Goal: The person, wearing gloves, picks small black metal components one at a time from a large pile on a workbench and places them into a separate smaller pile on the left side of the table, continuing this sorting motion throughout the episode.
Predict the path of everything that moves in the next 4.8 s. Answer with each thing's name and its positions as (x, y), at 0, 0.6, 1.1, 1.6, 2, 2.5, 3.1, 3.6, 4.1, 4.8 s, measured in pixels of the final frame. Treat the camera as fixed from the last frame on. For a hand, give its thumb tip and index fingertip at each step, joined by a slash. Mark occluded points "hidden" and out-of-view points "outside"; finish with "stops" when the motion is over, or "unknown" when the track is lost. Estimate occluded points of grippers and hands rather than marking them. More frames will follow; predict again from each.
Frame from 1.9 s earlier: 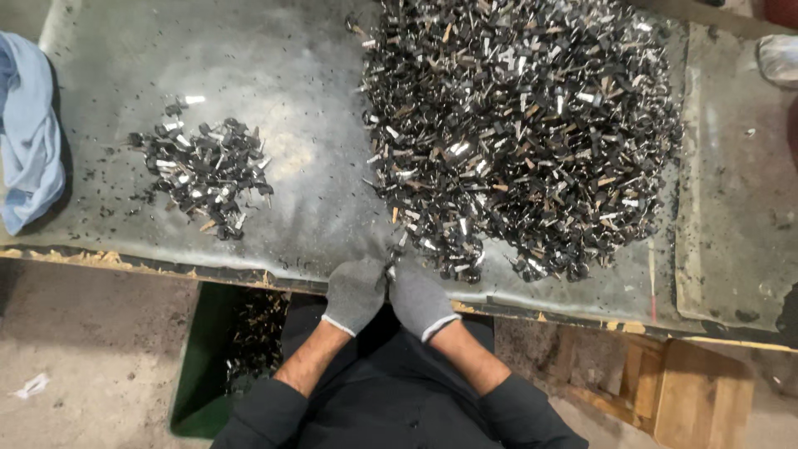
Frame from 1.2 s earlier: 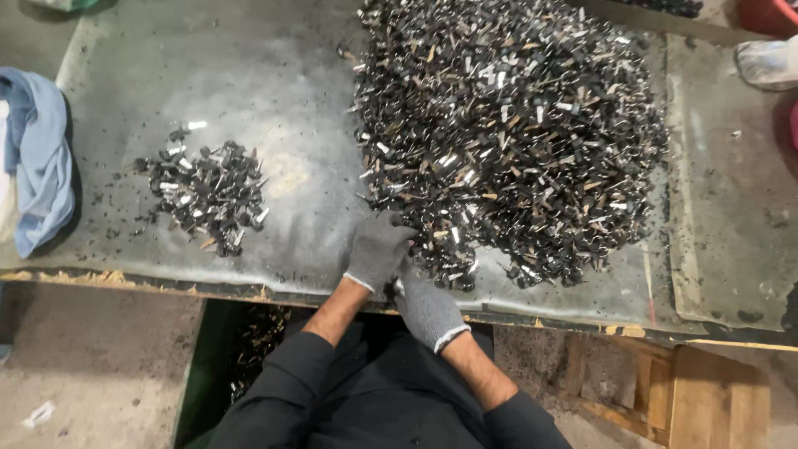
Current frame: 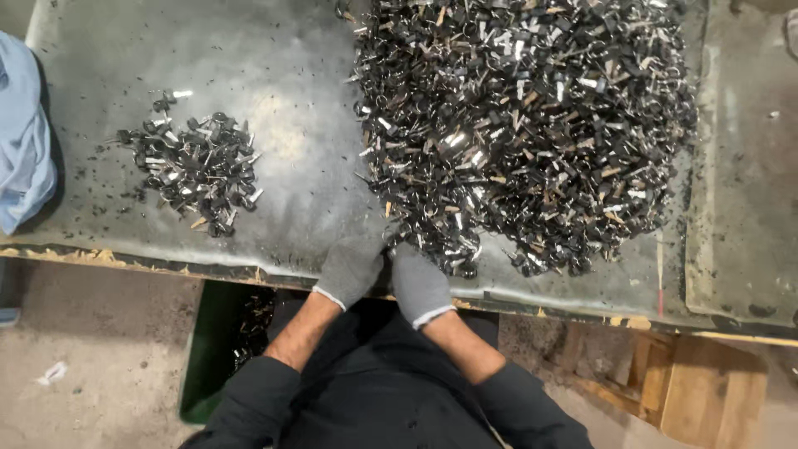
left hand: (379, 250)/(401, 220) (387, 260)/(395, 244) (378, 257)/(383, 250) (381, 259)/(379, 237) (382, 258)/(381, 253) (384, 261)/(383, 254) (378, 264)/(392, 248) (379, 269)/(373, 266) (383, 271)/(376, 271) (378, 267)/(367, 267)
right hand: (396, 262)/(403, 259) (408, 262)/(410, 254) (404, 266)/(406, 258) (392, 273)/(398, 267) (398, 267)/(408, 258) (395, 265)/(401, 264) (396, 282)/(399, 262) (404, 282)/(410, 274) (398, 271)/(406, 267) (387, 270)/(401, 262)

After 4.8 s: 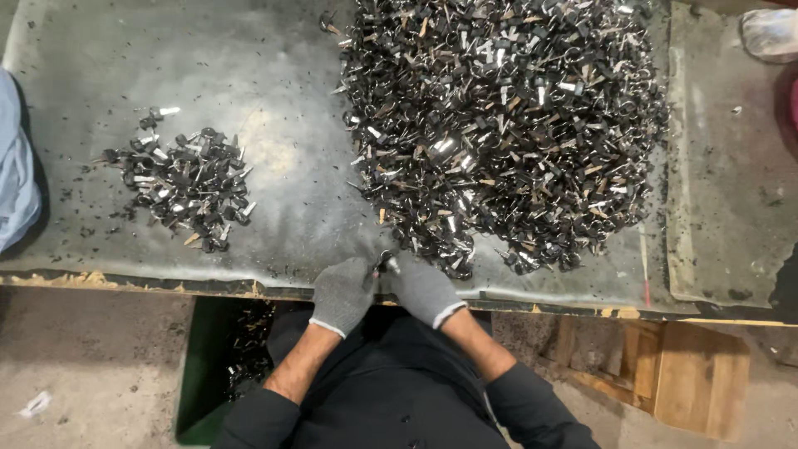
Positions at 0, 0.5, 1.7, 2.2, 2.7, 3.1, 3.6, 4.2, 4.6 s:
left hand: (380, 272)/(368, 272) (380, 262)/(399, 246) (376, 262)/(377, 255) (370, 264)/(375, 249) (372, 267)/(367, 271) (375, 265)/(369, 269) (368, 255)/(359, 260) (391, 257)/(394, 244) (401, 243)/(395, 238)
right hand: (388, 275)/(402, 266) (379, 305)/(378, 292) (398, 271)/(402, 265) (387, 272)/(393, 253) (389, 280)/(397, 272) (384, 273)/(392, 258) (392, 275)/(400, 259) (396, 293)/(407, 253) (397, 298)/(399, 273)

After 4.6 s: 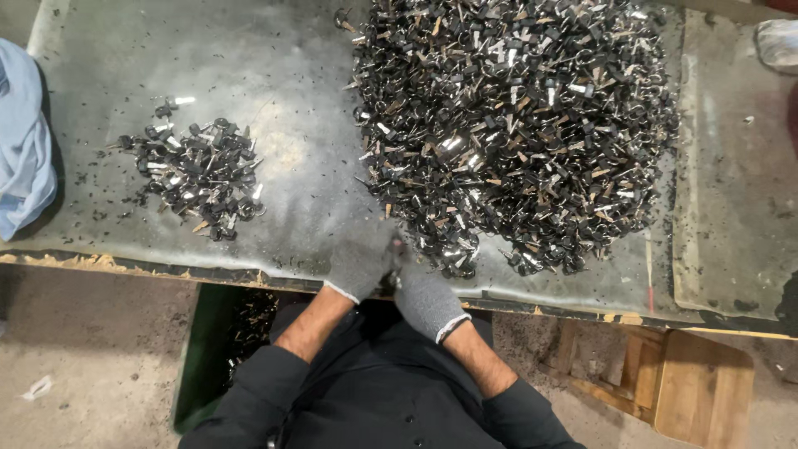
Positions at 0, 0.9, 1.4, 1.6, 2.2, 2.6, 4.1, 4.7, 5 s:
black-headed metal key: (397, 247) (396, 241) (394, 240) (385, 232) (393, 242) (398, 243) (388, 259) (384, 249) hidden
left hand: (405, 237)/(400, 232) (377, 249)/(387, 232) (386, 252)/(395, 229) (384, 253)/(386, 242) (383, 256)/(390, 230) (385, 255)/(387, 249) (382, 261)/(375, 258) (379, 262)/(368, 262) (388, 243)/(398, 220)
right hand: (399, 293)/(402, 269) (395, 267)/(402, 246) (409, 261)/(414, 254) (405, 256)/(409, 249) (395, 272)/(404, 246) (401, 267)/(407, 258) (402, 277)/(406, 267) (390, 270)/(397, 231) (382, 285)/(385, 263)

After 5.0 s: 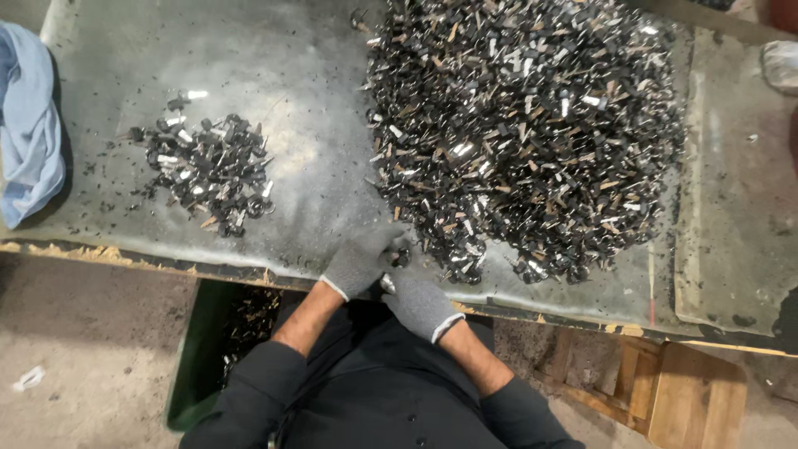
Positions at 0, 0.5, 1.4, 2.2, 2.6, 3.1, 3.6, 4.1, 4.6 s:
black-headed metal key: (399, 256) (401, 250) (397, 252) (399, 261) (398, 260) (279, 165) stops
black-headed metal key: (380, 187) (380, 187) (380, 187) (380, 187) (380, 187) (379, 195) (392, 246) stops
left hand: (397, 247)/(409, 224) (398, 255)/(408, 233) (388, 259)/(396, 237) (391, 262)/(384, 257) (393, 261)/(386, 259) (386, 184)/(395, 163) (392, 259)/(392, 236) (392, 255)/(395, 242) (390, 255)/(402, 240)
right hand: (389, 288)/(392, 266) (407, 268)/(410, 262) (396, 271)/(405, 261) (412, 283)/(418, 278) (397, 272)/(415, 268) (394, 275)/(405, 248) (401, 273)/(414, 241) (406, 271)/(411, 258) (402, 273)/(408, 263)

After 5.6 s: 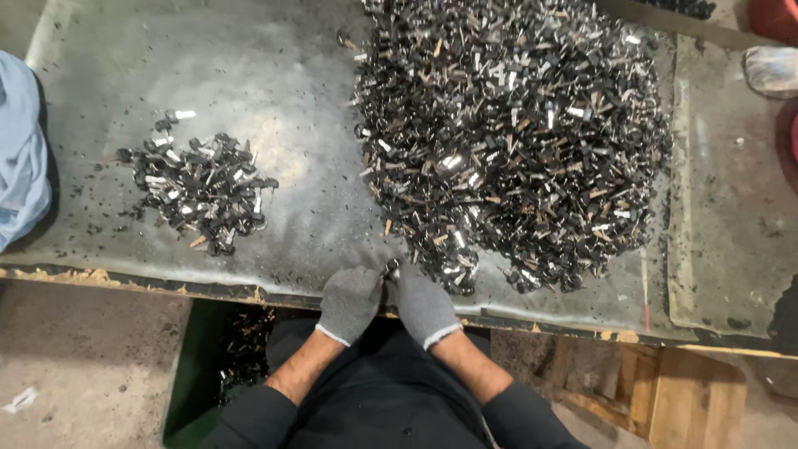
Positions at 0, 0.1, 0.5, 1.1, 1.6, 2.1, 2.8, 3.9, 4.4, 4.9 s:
black-headed metal key: hidden hidden (402, 259) (391, 250) (389, 265) (390, 262) (385, 261) (386, 265) stops
left hand: (384, 278)/(376, 282) (380, 274)/(374, 274) (394, 268)/(398, 249) (393, 271)/(389, 254) (385, 272)/(378, 256) (379, 269)/(389, 247) (384, 266)/(389, 245) (378, 275)/(386, 254) (377, 275)/(383, 260) (381, 277)/(384, 266)
right hand: (395, 285)/(408, 271) (395, 287)/(408, 269) (402, 292)/(411, 269) (401, 279)/(412, 271) (391, 291)/(400, 252) (390, 281)/(401, 257) (396, 285)/(397, 260) (386, 285)/(397, 267) (400, 294)/(403, 288) (396, 280)/(401, 264)

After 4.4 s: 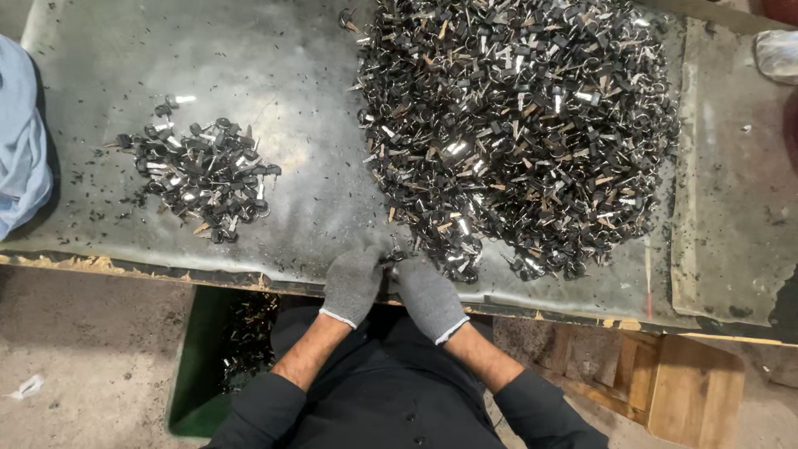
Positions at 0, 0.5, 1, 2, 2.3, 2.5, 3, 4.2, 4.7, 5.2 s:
black-headed metal key: hidden hidden (395, 208) (396, 236) (395, 236) (394, 242) (386, 229) hidden hidden hidden
left hand: (381, 261)/(388, 246) (385, 263)/(388, 252) (408, 201)/(404, 189) (384, 252)/(396, 227) (384, 253)/(395, 220) (386, 251)/(397, 221) (380, 256)/(391, 236) (383, 250)/(387, 230) (386, 254)/(392, 240) (383, 249)/(398, 223)
right hand: (404, 280)/(407, 274) (400, 266)/(405, 251) (396, 278)/(404, 253) (398, 269)/(406, 255) (399, 262)/(406, 250) (398, 257)/(403, 239) (394, 266)/(402, 230) (392, 290)/(383, 274) (396, 268)/(402, 256) (397, 268)/(402, 250)

